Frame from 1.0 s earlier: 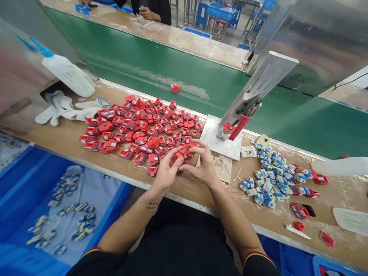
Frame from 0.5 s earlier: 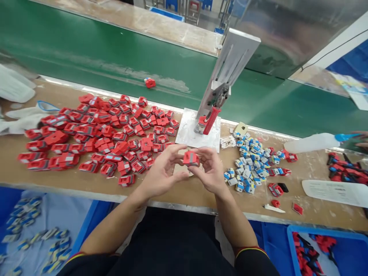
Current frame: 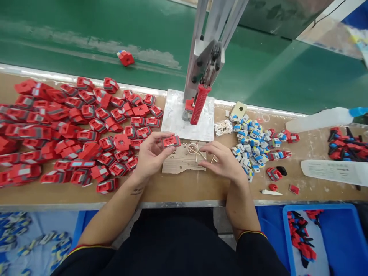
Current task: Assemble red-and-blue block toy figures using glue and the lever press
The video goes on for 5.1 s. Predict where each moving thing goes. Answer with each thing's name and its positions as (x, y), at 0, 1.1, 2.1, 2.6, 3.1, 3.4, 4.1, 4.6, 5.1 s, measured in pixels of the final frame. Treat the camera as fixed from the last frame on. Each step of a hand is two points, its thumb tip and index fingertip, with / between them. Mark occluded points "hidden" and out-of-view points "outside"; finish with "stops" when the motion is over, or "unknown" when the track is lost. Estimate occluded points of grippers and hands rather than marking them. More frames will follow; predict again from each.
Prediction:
red toy torso block: (171, 142) (174, 144) (183, 155) (179, 152) (176, 150) (177, 149) (179, 151) (178, 150) (170, 145)
cotton swab: (201, 154) (199, 146) (192, 150) (198, 149) (199, 146) (201, 147) (191, 153) (201, 149) (201, 152)
left hand: (176, 147)/(170, 136) (180, 149)/(174, 139) (189, 161)/(186, 149) (184, 157)/(182, 147) (181, 153)/(179, 143) (181, 154)/(180, 144) (182, 156)/(182, 146) (181, 155)/(181, 145) (175, 149)/(170, 137)
right hand: (198, 160)/(198, 153) (203, 145)/(204, 146) (196, 149)/(201, 152) (205, 147)/(208, 151) (200, 146)/(199, 149) (205, 145)/(208, 148) (194, 150)/(198, 153) (204, 148)/(207, 153) (243, 135)/(241, 134)

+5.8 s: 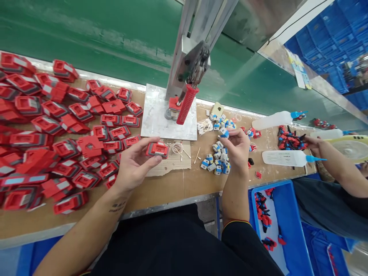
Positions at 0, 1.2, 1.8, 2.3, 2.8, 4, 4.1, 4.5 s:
red toy torso block: (157, 150) (163, 157) (158, 149) (166, 165) (167, 160) (161, 123) (154, 133) (162, 167)
blue, white and yellow toy waist block: (224, 133) (175, 154) (163, 157) (168, 177) (169, 174) (157, 133) (149, 143) (151, 182)
assembled red-and-blue toy figure: (174, 105) (174, 105) (174, 105) (174, 105) (174, 105) (174, 105) (164, 122) (183, 148)
red press lever handle: (186, 105) (186, 105) (186, 105) (186, 105) (186, 105) hidden outside outside
left hand: (163, 155)/(160, 140) (160, 153)/(169, 142) (171, 170)/(165, 142) (171, 186)/(168, 154) (177, 188)/(169, 153) (156, 144)/(167, 124) (148, 158)/(161, 132) (147, 214)/(167, 168)
right hand: (218, 137)/(224, 135) (175, 161)/(166, 165) (171, 170)/(162, 162) (171, 191)/(169, 154) (170, 184)/(170, 152) unknown

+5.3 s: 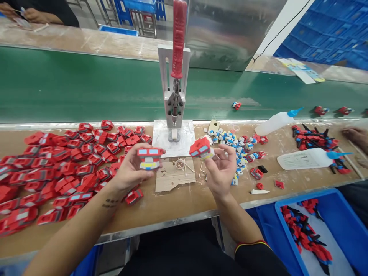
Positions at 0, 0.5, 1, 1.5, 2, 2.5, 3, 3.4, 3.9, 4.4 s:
red toy torso block: (149, 153) (150, 143) (153, 144) (156, 139) (167, 128) (177, 128) (173, 128) stops
blue, white and yellow toy waist block: (149, 165) (153, 152) (155, 152) (157, 147) (168, 135) (177, 134) stops
assembled red-and-blue toy figure: (202, 149) (208, 146) (208, 153) (205, 153) (211, 149) (206, 155) stops
red press lever handle: (179, 38) (179, 38) (179, 38) (179, 38) (179, 38) (179, 38) (179, 41) (184, 95) (177, 133) (169, 137)
left hand: (155, 175)/(151, 150) (159, 156)/(150, 139) (161, 156)/(154, 141) (162, 151)/(159, 138) (172, 137)/(168, 123) (178, 137)/(176, 123) (177, 137)/(174, 125) stops
right hand: (202, 158)/(216, 148) (209, 153)/(215, 144) (205, 163)/(212, 144) (203, 161)/(211, 146) (210, 154)/(206, 144) (207, 153)/(201, 149) (166, 70)/(172, 39) (163, 99)/(163, 88) (179, 129)/(174, 117) (164, 139)/(167, 133)

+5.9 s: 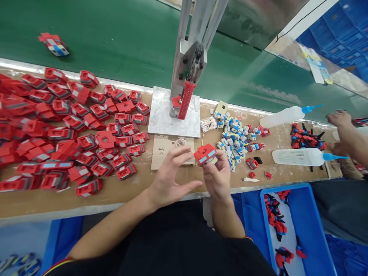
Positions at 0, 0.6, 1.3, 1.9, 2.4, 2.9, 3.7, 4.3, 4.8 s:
assembled red-and-blue toy figure: (206, 156) (197, 182) (200, 185) (203, 183) (206, 176) (184, 212) (165, 207) (178, 188) (176, 202)
left hand: (198, 178)/(194, 154) (198, 198)/(199, 169) (212, 202)/(199, 172) (219, 191)/(208, 177) (218, 188)/(207, 173) (165, 193)/(194, 171) (153, 200)/(170, 188) (181, 204)/(176, 167) (186, 220)/(168, 199)
right hand: (205, 163)/(209, 155) (219, 171)/(195, 175) (221, 163)/(204, 178) (222, 161)/(209, 176) (242, 166)/(213, 172) (201, 199)/(187, 203) unknown

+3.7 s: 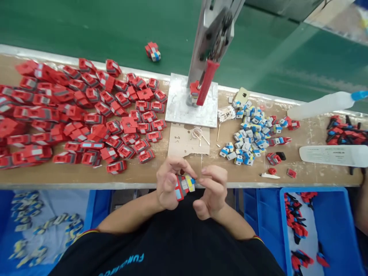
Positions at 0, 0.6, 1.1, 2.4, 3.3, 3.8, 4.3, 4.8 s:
assembled red-and-blue toy figure: (184, 186) (195, 172) (192, 185) (192, 194) (185, 193) (179, 197) (182, 186) (198, 182)
left hand: (174, 179)/(188, 171) (198, 186)/(194, 152) (202, 203)/(185, 182) (208, 215)/(177, 192) (187, 219)/(180, 189) (198, 207)/(177, 188) (191, 204)/(174, 184) (207, 165)/(192, 185)

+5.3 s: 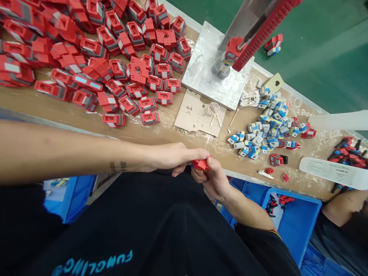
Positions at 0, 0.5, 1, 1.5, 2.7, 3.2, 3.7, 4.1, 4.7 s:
assembled red-and-blue toy figure: (201, 165) (189, 196) (192, 188) (191, 176) hidden hidden (191, 178) (185, 183) (186, 183)
left hand: (214, 156)/(184, 170) (192, 218)/(171, 186) (198, 210)/(177, 180) (199, 197)/(179, 171) (188, 171)/(178, 161) (186, 176)/(174, 169) (188, 191)/(175, 171) (187, 203)/(174, 174) (196, 195)/(174, 174)
right hand: (209, 156)/(204, 176) (181, 211)/(204, 192) (183, 205)/(202, 186) (182, 189)/(199, 176) unknown

